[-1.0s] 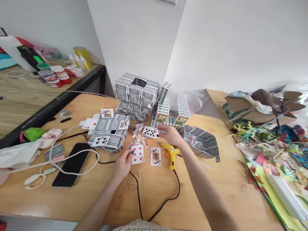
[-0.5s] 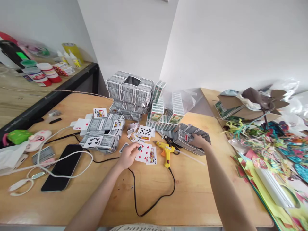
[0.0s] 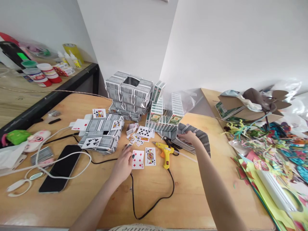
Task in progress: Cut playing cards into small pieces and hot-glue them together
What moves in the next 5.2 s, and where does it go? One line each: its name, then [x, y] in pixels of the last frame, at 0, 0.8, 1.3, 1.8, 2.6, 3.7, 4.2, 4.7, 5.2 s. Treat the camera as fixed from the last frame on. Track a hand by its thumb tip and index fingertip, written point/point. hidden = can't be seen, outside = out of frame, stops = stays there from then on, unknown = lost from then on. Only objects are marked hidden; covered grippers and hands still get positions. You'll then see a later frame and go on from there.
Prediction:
boat-shaped tray made of cards: [193, 139] [192, 141] [192, 141] [191, 142] hidden [176, 136] [202, 143] [200, 143] [200, 143]
red diamonds playing card: [138, 160] [129, 155] [129, 158] [130, 160] [116, 157] [119, 132] [133, 157] [135, 151] [134, 151]
left hand: [131, 157]/[134, 159] [123, 155]/[125, 154] [123, 158]/[124, 158] [125, 159]/[126, 159] [115, 156]/[118, 150] [119, 137]/[121, 133] [129, 156]/[129, 158] [130, 150]/[131, 150] [126, 151]/[128, 150]
right hand: [177, 137]/[183, 133] [189, 130]/[193, 124] [179, 134]/[181, 130] [204, 147]/[205, 147] unknown

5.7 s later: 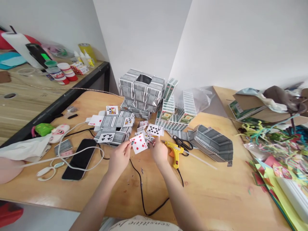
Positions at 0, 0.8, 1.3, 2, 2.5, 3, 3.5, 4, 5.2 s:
red diamonds playing card: [139, 144] [152, 150] [153, 151] [154, 154] [156, 156] [157, 159] [160, 159] [188, 135] hidden
small cut card piece: [151, 144] [160, 147] [161, 148] [161, 147] [159, 149] [160, 150] [161, 150] hidden hidden
left hand: [131, 146]/[133, 143] [150, 149]/[145, 148] [150, 150]/[150, 144] [156, 148]/[152, 145] [158, 151]/[158, 151] [159, 156]/[157, 157] [159, 159]/[157, 161] [145, 153]/[147, 151] [144, 153]/[146, 152]
right hand: [152, 144]/[154, 143] [164, 145]/[165, 149] [164, 145]/[166, 152] [164, 147]/[161, 150] [164, 149]/[160, 151] [164, 153]/[162, 157] [164, 155]/[162, 158] [186, 133]/[185, 135] [181, 135]/[179, 133]

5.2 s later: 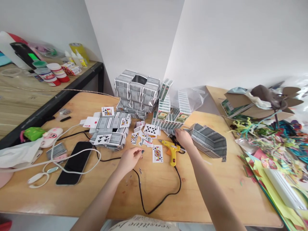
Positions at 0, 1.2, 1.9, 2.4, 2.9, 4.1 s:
yellow hot glue gun: [172, 150] [172, 150] [175, 148] [182, 148] [176, 152] [177, 151]
red diamonds playing card: hidden hidden hidden [148, 141] [152, 147] [150, 148]
left hand: [141, 152]/[144, 152] [141, 130]/[143, 125] [141, 128]/[144, 127] [141, 142]/[145, 141] [148, 144]/[146, 137] [145, 142]/[147, 142]
right hand: [177, 133]/[175, 132] [180, 150]/[180, 155] [170, 152]/[172, 155] [173, 152]/[176, 157] [168, 156]/[172, 162] [172, 158]/[169, 157]

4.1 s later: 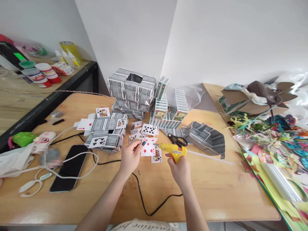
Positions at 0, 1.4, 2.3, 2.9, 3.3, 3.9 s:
yellow hot glue gun: [175, 151] [168, 149] stops
red diamonds playing card: [148, 149] [136, 152] [143, 141] [145, 143] [144, 144] [146, 148]
left hand: [142, 144]/[144, 143] [131, 153]/[132, 152] [139, 138]/[140, 137] [140, 140]/[141, 140] unknown
right hand: [171, 158]/[168, 157] [150, 146]/[151, 146] [151, 141]/[151, 144] [153, 141]/[153, 144] [154, 142]/[153, 145] [153, 144]/[151, 146]

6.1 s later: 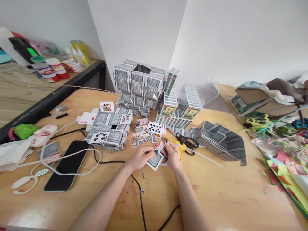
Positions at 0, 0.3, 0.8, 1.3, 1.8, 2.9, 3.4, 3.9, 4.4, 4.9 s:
red diamonds playing card: [155, 160] [158, 158] [237, 135] hidden hidden hidden hidden hidden hidden hidden
red diamonds playing card: hidden hidden hidden hidden hidden [154, 138] [156, 142] [156, 141] [151, 133] [147, 131]
left hand: [156, 152]/[153, 160] [158, 151]/[152, 159] [146, 141]/[148, 143] [141, 138]/[144, 130] [140, 129]/[143, 128] [147, 141]/[150, 140] [147, 144]/[153, 144] [147, 143]/[152, 143] [145, 140]/[148, 139] [143, 138]/[144, 136]
right hand: [165, 141]/[161, 149] [164, 142]/[163, 147] [243, 134]/[241, 133] [192, 142]/[191, 148] [175, 151]/[180, 159] [174, 148]/[179, 154] [174, 151]/[178, 155] [176, 152]/[179, 155] [177, 150]/[180, 153] [174, 147]/[174, 146]

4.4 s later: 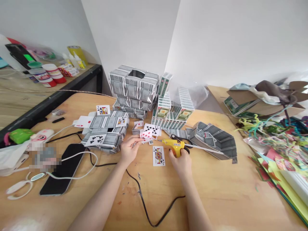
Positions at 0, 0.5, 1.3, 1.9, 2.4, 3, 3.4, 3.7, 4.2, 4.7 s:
red diamonds playing card: [146, 135] [142, 133] [143, 135] [149, 146] [151, 149] [149, 155] [151, 159] [151, 160] [153, 158] [153, 157]
small cut card piece: hidden hidden [157, 143] [158, 145] [158, 147] [157, 150] [156, 152] [155, 153] [156, 150] [157, 151]
left hand: [141, 142]/[143, 141] [138, 140]/[140, 138] [139, 141]/[140, 139] [144, 145]/[147, 145] [146, 147]/[147, 148] [150, 147]/[149, 146] [151, 153]/[153, 154] [151, 155]/[153, 157] [151, 153]/[151, 156] [152, 152]/[151, 155]
right hand: [172, 151]/[175, 154] [169, 148]/[169, 147] [162, 144]/[160, 143] [164, 146]/[165, 145] [163, 147]/[164, 146] [161, 150]/[160, 148] [160, 153]/[157, 151] [159, 154]/[156, 152] [160, 153]/[158, 151] [161, 151]/[158, 150]

